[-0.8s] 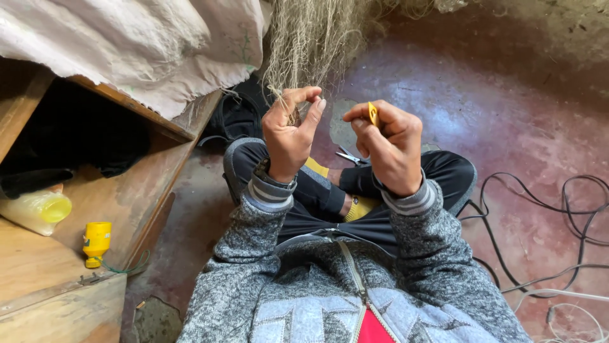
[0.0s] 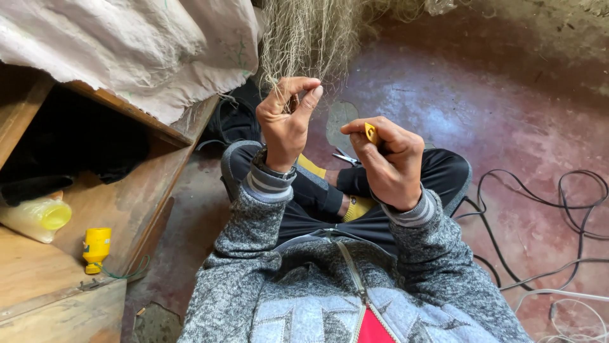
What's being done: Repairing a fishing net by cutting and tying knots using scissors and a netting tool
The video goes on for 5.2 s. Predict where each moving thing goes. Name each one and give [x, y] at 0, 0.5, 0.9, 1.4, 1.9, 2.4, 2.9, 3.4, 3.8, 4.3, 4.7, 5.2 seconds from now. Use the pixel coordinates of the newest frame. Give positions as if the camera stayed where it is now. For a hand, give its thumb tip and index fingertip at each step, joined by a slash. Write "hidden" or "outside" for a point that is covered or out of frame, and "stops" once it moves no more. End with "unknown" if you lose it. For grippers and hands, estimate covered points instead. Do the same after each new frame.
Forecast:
yellow netting needle: [371, 133] [355, 152] [334, 149] [310, 151] [341, 91] [309, 95] [297, 115] [314, 101] [304, 94] [304, 96] [374, 86] [369, 97]
left hand: [321, 88]/[317, 83] [325, 91]/[321, 88] [320, 97]/[317, 90] [320, 101]/[312, 89] [293, 88]/[296, 91] [279, 83]/[287, 87] [285, 84]/[291, 88] [285, 83]/[290, 86] [289, 83]/[295, 85] [295, 89]/[301, 92] [300, 83]/[303, 87] [297, 91]/[304, 81]
right hand: [352, 134]/[344, 134] [351, 155]/[339, 142] [333, 146]/[323, 131] [314, 146]/[302, 132] [357, 89]/[344, 79] [325, 93]/[318, 92] [306, 106]/[303, 111] [323, 96]/[312, 82] [318, 88]/[311, 86] [309, 85]/[303, 83] [381, 81]/[380, 74] [350, 99]/[341, 99]

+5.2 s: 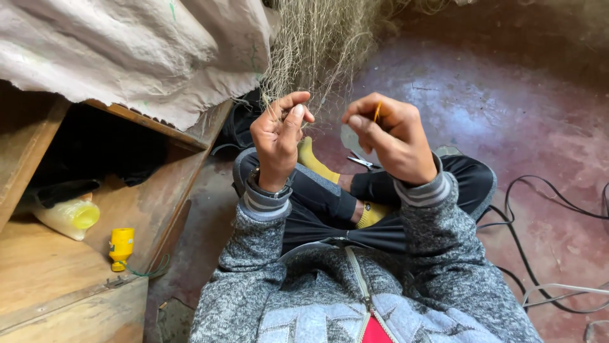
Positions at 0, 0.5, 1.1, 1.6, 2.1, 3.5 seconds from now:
yellow netting needle: [378, 111] [361, 175] [344, 185] [358, 262] [346, 204] [346, 204]
fishing net: [310, 50] [316, 49] [319, 46] [296, 40] [286, 36] [282, 20]
small scissors: [365, 163] [365, 163] [365, 163] [365, 163] [365, 163] [346, 213]
left hand: [300, 109]/[307, 98] [316, 101]/[317, 98] [300, 96]/[310, 101] [272, 103]/[275, 121] [272, 93]/[272, 103] [255, 96]/[281, 103]
right hand: [352, 120]/[344, 119] [344, 172]/[341, 140] [331, 171]/[323, 150] [317, 240]/[308, 229] [393, 176]/[379, 168] [354, 230]/[331, 216]

